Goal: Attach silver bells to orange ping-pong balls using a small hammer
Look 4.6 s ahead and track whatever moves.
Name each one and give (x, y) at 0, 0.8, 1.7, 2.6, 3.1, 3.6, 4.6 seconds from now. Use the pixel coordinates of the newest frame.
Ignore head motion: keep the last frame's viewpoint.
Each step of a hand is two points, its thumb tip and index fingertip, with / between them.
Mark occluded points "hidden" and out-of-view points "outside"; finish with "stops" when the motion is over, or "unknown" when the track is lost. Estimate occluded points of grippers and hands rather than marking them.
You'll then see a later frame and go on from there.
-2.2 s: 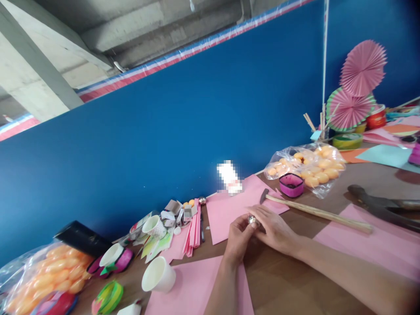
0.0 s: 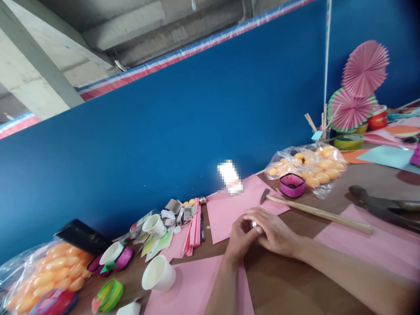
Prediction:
small wooden-handled hammer: (315, 212) (315, 212) (315, 212) (315, 212) (315, 212) (317, 211) (294, 196)
orange ball with silver studs: (255, 225) (251, 221) (248, 218) (252, 218) (245, 214) stops
left hand: (262, 227)/(259, 215) (257, 222)/(259, 215) (253, 219)/(258, 215) (255, 222)/(251, 214) (245, 215)/(243, 209) stops
right hand: (261, 232)/(244, 220) (258, 224)/(243, 214) (256, 223)/(243, 213) (257, 222)/(249, 216) (273, 206)/(262, 196) (282, 201)/(272, 196) (274, 196)/(261, 186)

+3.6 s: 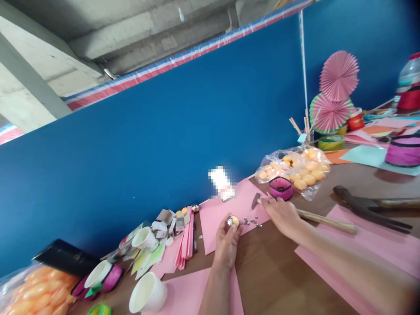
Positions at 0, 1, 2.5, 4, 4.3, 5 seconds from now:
small wooden-handled hammer: (303, 214) (280, 202) (271, 209) stops
right hand: (272, 205)/(263, 200) (263, 201)/(250, 192) (254, 211)/(241, 204) (254, 212)/(241, 204) (253, 212)/(241, 203) (255, 210)/(244, 202)

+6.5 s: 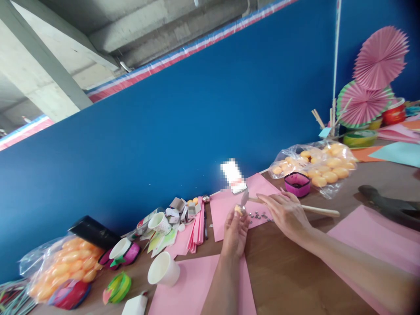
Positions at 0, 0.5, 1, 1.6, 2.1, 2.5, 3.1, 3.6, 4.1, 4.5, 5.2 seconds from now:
small wooden-handled hammer: (289, 206) (289, 204) (290, 205) (287, 206) (289, 204) (312, 203) (316, 210) stops
orange ball with silver studs: (240, 211) (238, 210) (241, 211) (240, 211) (239, 210) (237, 211) (236, 211) (238, 211) (239, 211) (231, 209) (235, 211)
left hand: (239, 212)/(237, 206) (237, 212)/(239, 208) (238, 212)/(242, 208) (237, 212)/(240, 208) (235, 212)/(241, 210) (233, 211)/(241, 210) (232, 212)/(242, 212) (233, 211)/(242, 210) (234, 210)/(242, 210) (227, 210)/(233, 207) (232, 212)/(237, 210)
right hand: (269, 203)/(258, 196) (269, 203)/(258, 195) (268, 204)/(257, 196) (267, 206)/(256, 197) (269, 203)/(258, 196) (281, 198)/(273, 197) (285, 200)/(277, 196) (280, 200)/(271, 195) (268, 207)/(261, 207) unknown

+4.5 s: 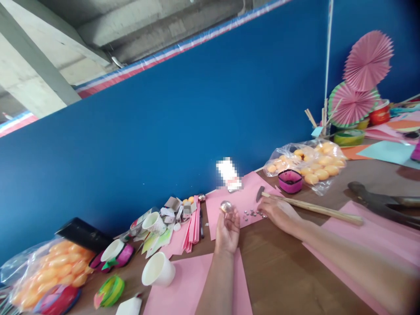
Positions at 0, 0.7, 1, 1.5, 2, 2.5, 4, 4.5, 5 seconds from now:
orange ball with silver studs: (226, 207) (231, 209) (233, 211) (234, 210) (236, 210) (238, 210) (225, 208) (203, 195) (229, 229)
left hand: (223, 208)/(229, 206) (227, 210)/(233, 208) (229, 211)/(234, 210) (231, 211)/(234, 210) (232, 211)/(235, 209) (235, 210)/(238, 208) (221, 208)/(227, 206) (199, 197)/(207, 193) (228, 229)/(228, 227)

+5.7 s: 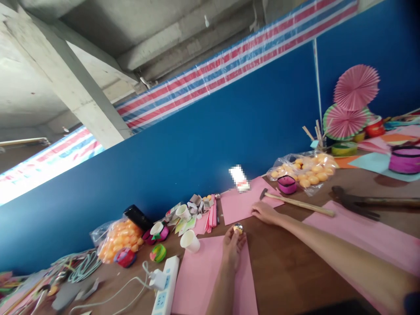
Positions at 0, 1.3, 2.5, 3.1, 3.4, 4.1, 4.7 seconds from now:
orange ball with silver studs: (238, 229) (237, 230) (245, 232) (247, 232) (247, 234) (246, 231) (246, 231)
left hand: (238, 229)/(236, 226) (239, 230)/(236, 223) (246, 230)/(238, 224) (237, 232)/(228, 226) (208, 257)/(193, 250) (252, 232)/(243, 224) (252, 234)/(242, 224)
right hand: (253, 212)/(252, 215) (253, 216)/(252, 218) (253, 232)/(252, 232) stops

